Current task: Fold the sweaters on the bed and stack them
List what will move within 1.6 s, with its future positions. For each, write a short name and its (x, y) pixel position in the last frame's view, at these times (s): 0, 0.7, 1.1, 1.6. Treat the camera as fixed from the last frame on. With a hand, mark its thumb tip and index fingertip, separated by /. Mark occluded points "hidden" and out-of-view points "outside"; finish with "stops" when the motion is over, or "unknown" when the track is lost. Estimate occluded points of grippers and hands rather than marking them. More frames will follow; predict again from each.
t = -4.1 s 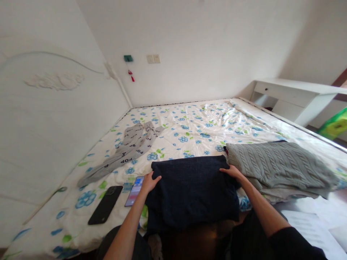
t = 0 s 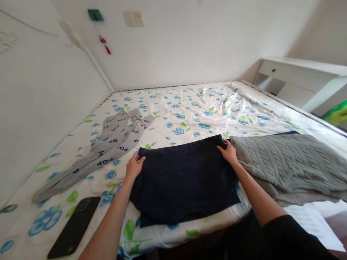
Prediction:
left hand: (144, 157)/(140, 153) (147, 165)/(142, 170) (147, 165)/(143, 162) (185, 204)/(185, 201)
right hand: (218, 147)/(222, 142) (222, 148)/(224, 147) (220, 153)/(223, 148) (208, 199)/(207, 196)

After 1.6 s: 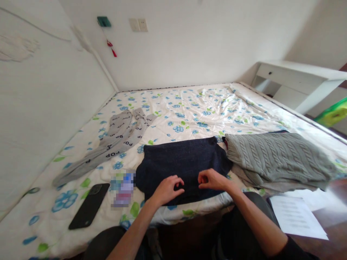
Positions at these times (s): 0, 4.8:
navy knit sweater: (183, 166) (275, 153)
grey POP-print sweater: (117, 141) (125, 140)
left hand: (182, 189)/(182, 186) (123, 116)/(122, 116)
right hand: (202, 186)/(201, 183) (197, 176)/(197, 176)

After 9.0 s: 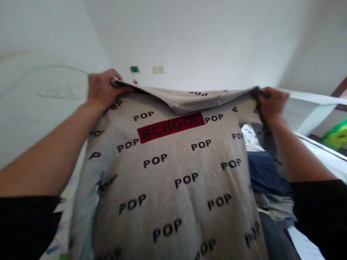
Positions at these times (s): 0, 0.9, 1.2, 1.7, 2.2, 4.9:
grey POP-print sweater: (173, 177) (188, 190) (186, 192) (188, 191) (188, 192) (191, 194)
left hand: (107, 76)/(113, 85) (162, 244)/(169, 234) (146, 230)/(143, 226) unknown

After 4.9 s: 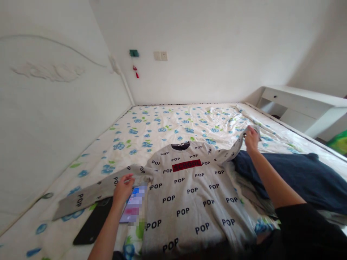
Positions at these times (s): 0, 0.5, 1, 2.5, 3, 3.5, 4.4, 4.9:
left hand: (134, 177)/(133, 176) (145, 186)/(150, 180) (158, 186)/(165, 177) (70, 193)/(69, 200) (164, 114)/(168, 115) unknown
right hand: (246, 130)/(247, 126) (205, 179)/(199, 176) (220, 171)/(218, 168) (216, 178)/(212, 171) (216, 181)/(212, 176) (220, 176)/(216, 172) (219, 167)/(217, 165) (216, 164)/(219, 164)

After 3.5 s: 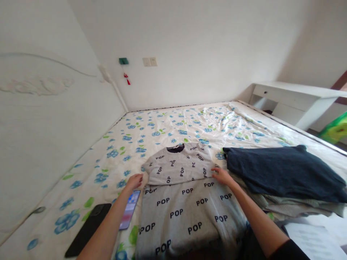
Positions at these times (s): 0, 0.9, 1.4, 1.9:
right hand: (213, 176)/(210, 172) (213, 167)/(210, 165) (209, 165)/(213, 164) (210, 163)/(211, 165)

